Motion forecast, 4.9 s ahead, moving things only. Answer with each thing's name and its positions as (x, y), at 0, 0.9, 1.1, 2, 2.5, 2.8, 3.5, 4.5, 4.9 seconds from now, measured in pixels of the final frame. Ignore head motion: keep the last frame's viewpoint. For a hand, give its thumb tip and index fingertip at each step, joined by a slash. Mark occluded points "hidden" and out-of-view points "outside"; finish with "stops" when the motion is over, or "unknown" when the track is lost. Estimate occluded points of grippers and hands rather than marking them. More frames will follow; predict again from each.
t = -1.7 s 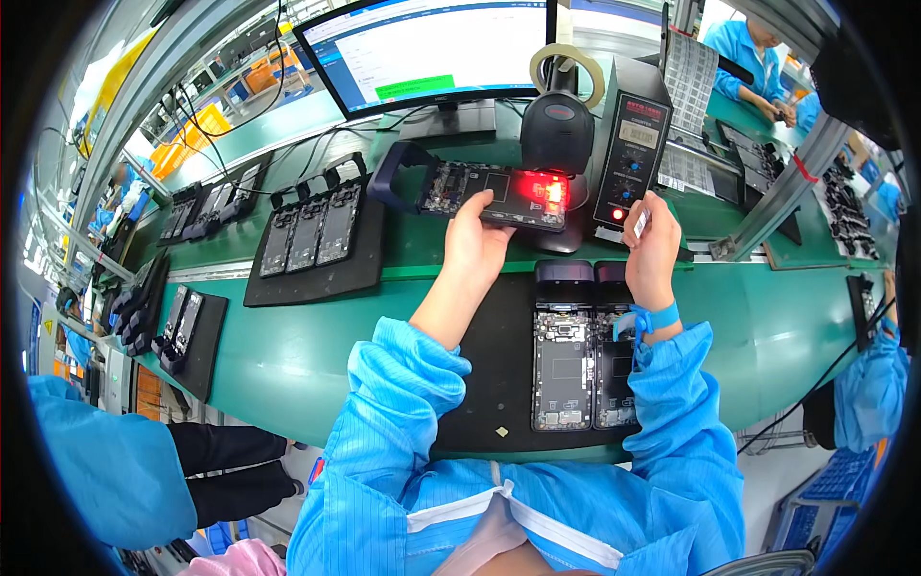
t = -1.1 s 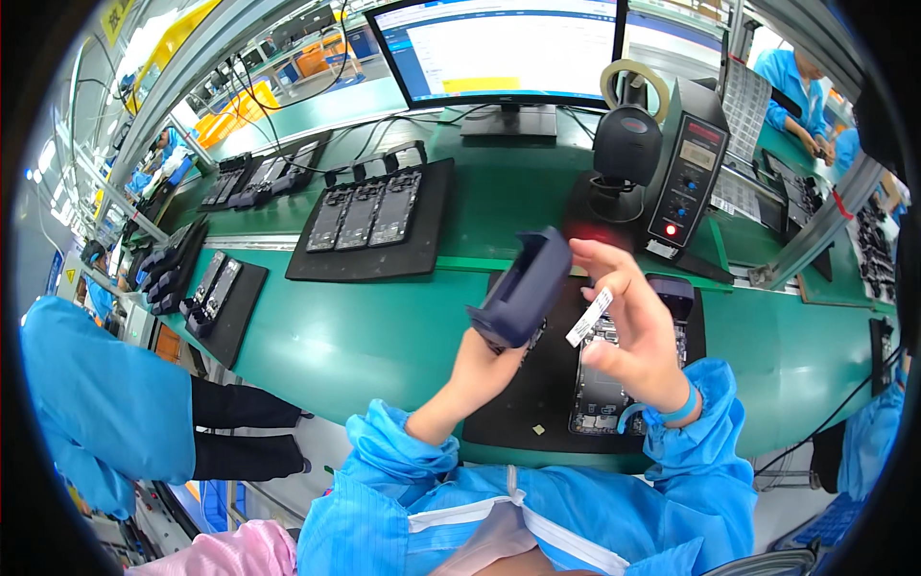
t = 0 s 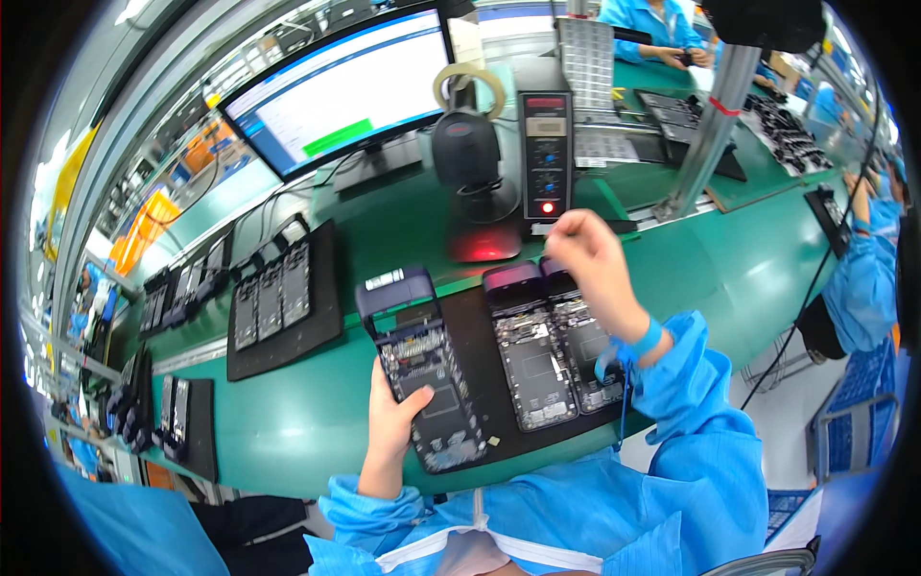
dark purple handheld terminal housing: (530, 350) (525, 353) (508, 366) (440, 303) (473, 345) (472, 346) (487, 361) stops
small white barcode label: (384, 279) (406, 305) stops
small white barcode label: hidden hidden (518, 219) (530, 268) (519, 333) (501, 327) (479, 263) stops
left hand: (432, 390)/(404, 345) (533, 371)/(518, 349) (528, 385)/(531, 354) (476, 321)/(472, 301) (502, 364)/(499, 341) (499, 370)/(496, 342) (510, 367)/(501, 341) stops
right hand: (549, 243)/(554, 232) (611, 155)/(605, 168) (531, 194)/(522, 207) (513, 292)/(521, 254) (499, 358)/(513, 324) (505, 307)/(510, 275) outside outside outside

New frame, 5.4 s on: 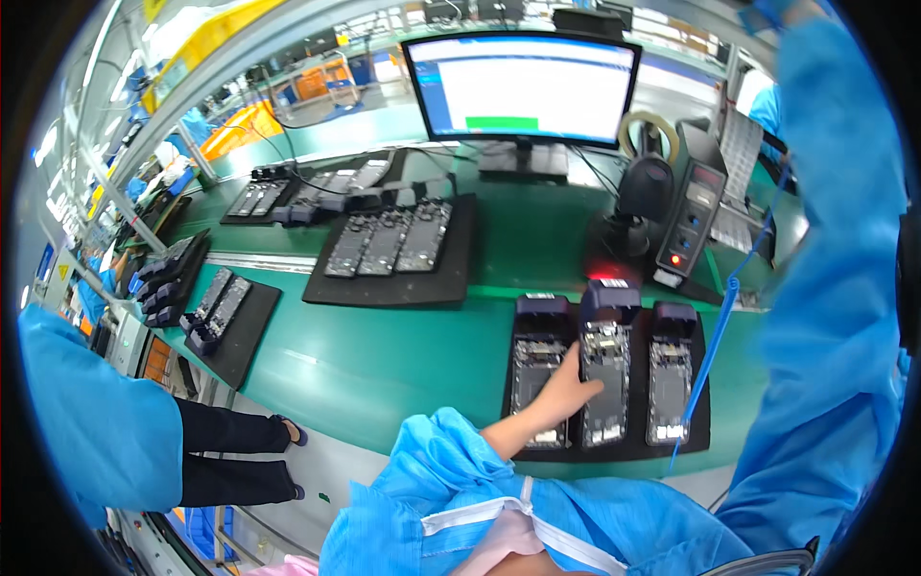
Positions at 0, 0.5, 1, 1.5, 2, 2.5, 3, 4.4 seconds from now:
dark purple handheld terminal housing: (671, 377) (671, 377) (671, 377) (628, 354) (547, 224) (562, 370) (577, 370) (662, 385)
small white barcode label: (614, 284) (607, 295) (593, 293) stops
small white barcode label: hidden hidden (740, 232) (705, 257) (688, 252) (652, 373) (630, 380) (666, 314)
left hand: (600, 382)/(594, 339) (600, 384)/(620, 336) (664, 380)/(654, 368) (635, 379)/(639, 349) (555, 227)/(561, 224) (571, 373)/(568, 332) (580, 391)/(564, 337) unknown
right hand: outside (894, 295)/(888, 269) (741, 240)/(729, 247) (721, 245)/(712, 251) (702, 232)/(691, 250) (632, 414)/(651, 353) (609, 413)/(630, 365) (677, 389)/(685, 362)

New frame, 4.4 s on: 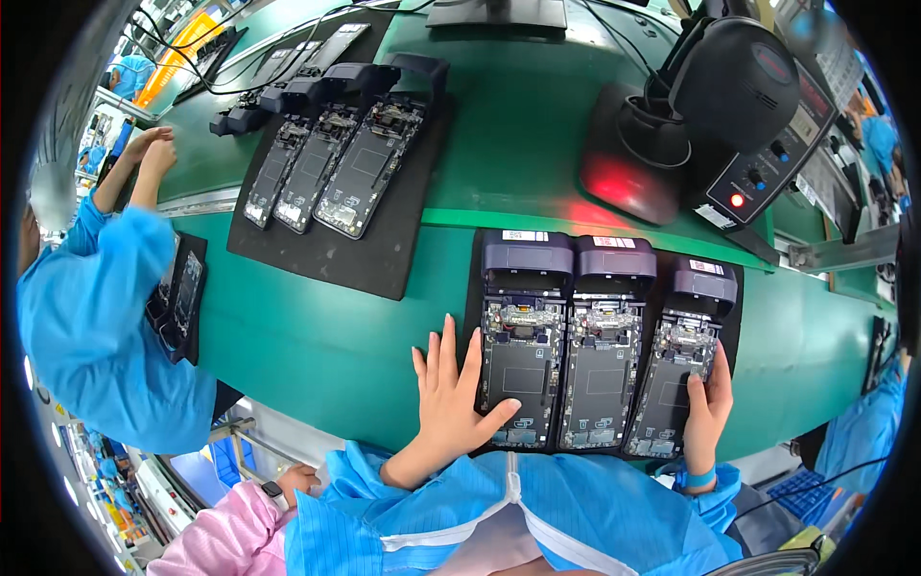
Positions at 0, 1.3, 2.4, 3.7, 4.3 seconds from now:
dark purple handheld terminal housing: (522, 343) (522, 343) (602, 339) (642, 344) (775, 243)
dark purple handheld terminal housing: (603, 348) (603, 348) (661, 351) (664, 350) (775, 269)
dark purple handheld terminal housing: (681, 360) (674, 364) (699, 358) (692, 395) (776, 319)
black foam tray: (604, 353) (604, 353) (634, 345) (666, 373) (768, 297)
small white barcode label: (524, 236) (524, 236) (626, 267) (696, 270) hidden
small white barcode label: (613, 242) (613, 242) (686, 276) (720, 305) hidden
small white barcode label: (705, 266) (699, 268) (730, 297) (741, 346) hidden
right hand: (697, 377)/(715, 339) (668, 404)/(705, 370) (721, 375)/(730, 374) (708, 421)/(728, 401) (768, 363)/(780, 362)

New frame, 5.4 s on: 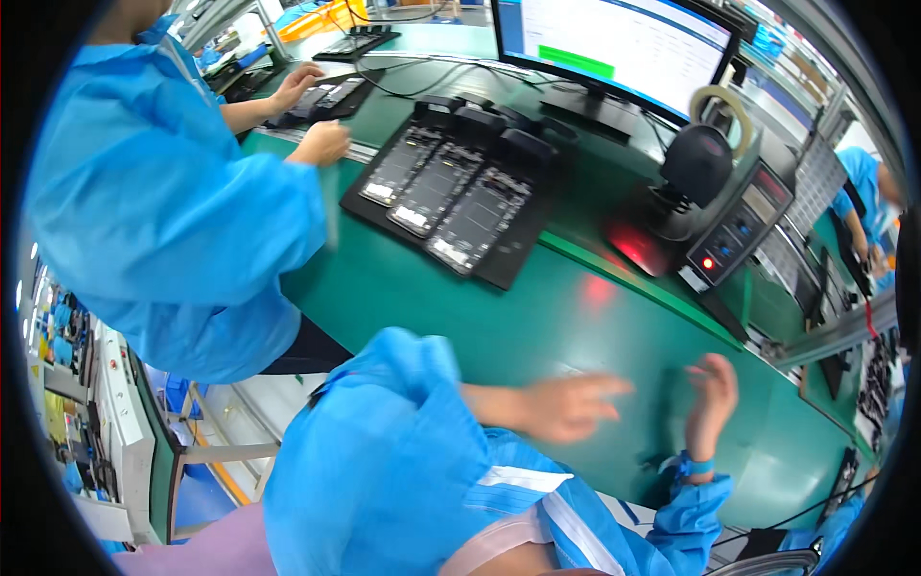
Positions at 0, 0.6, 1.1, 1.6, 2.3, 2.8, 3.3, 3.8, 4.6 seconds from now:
dark purple handheld terminal housing: (404, 156) (408, 151) (408, 192) (578, 353) (579, 342) (542, 327) (542, 258) (587, 183) (549, 298)
dark purple handheld terminal housing: (442, 177) (454, 177) (475, 235) (623, 390) (620, 381) stops
dark purple handheld terminal housing: (486, 206) (503, 210) (542, 279) (667, 424) (672, 399) stops
black foam tray: (446, 204) (450, 191) (465, 256) (613, 393) (590, 366) stops
small white barcode label: hidden hidden hidden hidden hidden hidden (671, 220) (729, 290) (557, 234)
left hand: (590, 424)/(612, 414) (371, 162)/(366, 174) (351, 187)/(352, 193) (505, 372)/(499, 361) (540, 368)/(549, 334) (521, 376)/(547, 344) (549, 288)/(570, 270) (601, 199)/(610, 192) (541, 347)/(540, 299)
right hand: (706, 375)/(710, 358) (531, 242)/(554, 232) (591, 326)/(606, 300) (690, 455)/(703, 437) (621, 464)/(683, 404) (776, 277)/(767, 283) (686, 240)/(677, 236) (747, 264)/(738, 276) (708, 291)/(708, 287)

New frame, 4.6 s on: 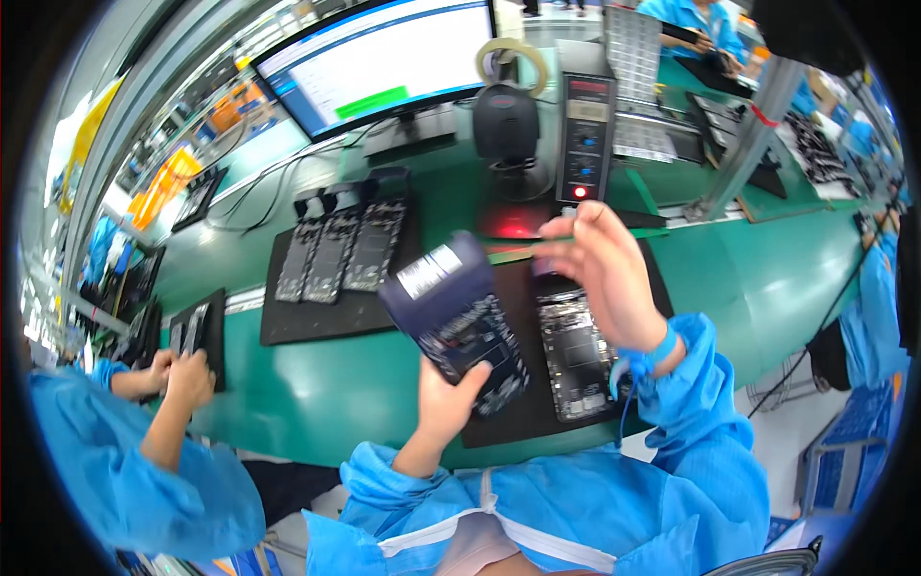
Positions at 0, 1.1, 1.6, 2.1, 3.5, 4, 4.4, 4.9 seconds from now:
dark purple handheld terminal housing: (458, 324) (481, 339) stops
dark purple handheld terminal housing: (576, 346) (568, 335) (430, 201) (545, 298) (562, 331) stops
dark purple handheld terminal housing: (622, 328) (622, 328) (622, 328) (622, 328) (524, 336) (439, 352) (427, 210) (425, 288)
small white barcode label: (429, 269) (470, 261) stops
small white barcode label: hidden (595, 178) (618, 208) (581, 303) (537, 252) stops
small white barcode label: hidden hidden hidden hidden hidden (598, 179) (594, 187) (554, 267)
left hand: (484, 364)/(455, 328) (578, 361)/(578, 331) (434, 199)/(443, 192) (562, 329)/(557, 290) (533, 353)/(540, 336) (450, 368)/(456, 343) (445, 208)/(456, 201) (470, 305)/(462, 278)
right hand: (579, 224)/(578, 221) (615, 163)/(607, 176) (621, 176)/(618, 199) (575, 326)/(583, 285) (658, 175)/(662, 173) (613, 165)/(602, 169) (603, 151)/(596, 176) (526, 318)/(540, 252)

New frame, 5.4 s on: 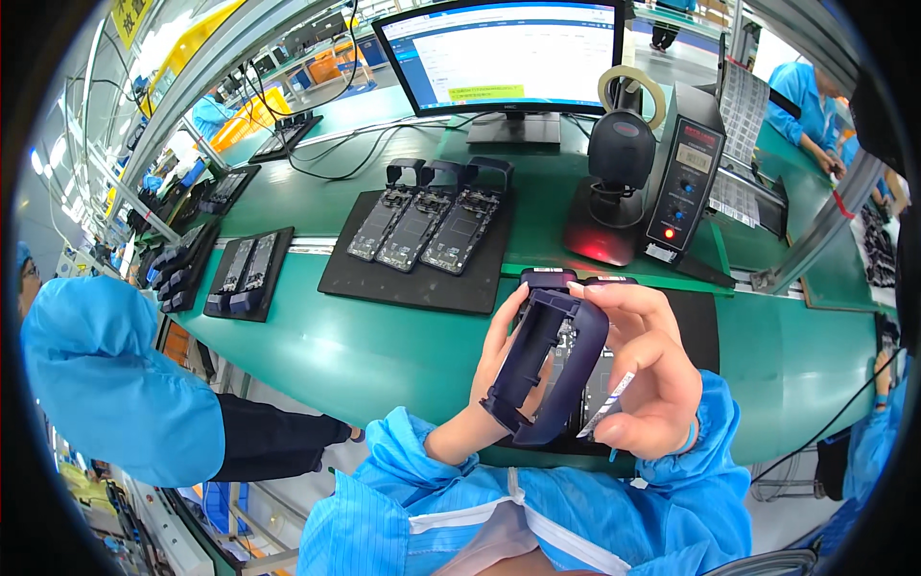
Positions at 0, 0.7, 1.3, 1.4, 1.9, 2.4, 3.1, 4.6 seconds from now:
dark purple handheld terminal housing: (547, 310) (547, 310) (547, 310) (547, 310) (547, 310) (547, 310) (684, 355) hidden
dark purple handheld terminal housing: (604, 367) (604, 367) (604, 367) (604, 367) (604, 367) (604, 367) (697, 388) hidden
dark purple handheld terminal housing: (547, 367) (562, 413) (703, 391) (701, 389) (695, 391) (678, 379) (728, 433) hidden
black foam tray: (597, 377) (597, 377) (597, 377) (597, 377) (597, 377) (597, 377) (700, 394) hidden
dark purple handheld terminal housing: (463, 223) (463, 223) (463, 223) (463, 223) (463, 223) (463, 223) (463, 223) (440, 221)
small white barcode label: (607, 403) (569, 474) (722, 309) (711, 309) (708, 310) (684, 297) hidden hidden
left hand: (551, 356)/(558, 318) (565, 374)/(574, 330) (527, 404)/(511, 358) (528, 405)/(511, 360) (529, 409)/(516, 362) (518, 395)/(509, 352) (650, 352)/(668, 336) (331, 253)/(329, 252)
right hand: (584, 441)/(607, 380) (647, 322)/(631, 255) (717, 392)/(724, 375) (713, 394)/(720, 376) (706, 393)/(718, 375) (716, 381)/(738, 361) (748, 453)/(750, 443) (468, 272)/(471, 278)

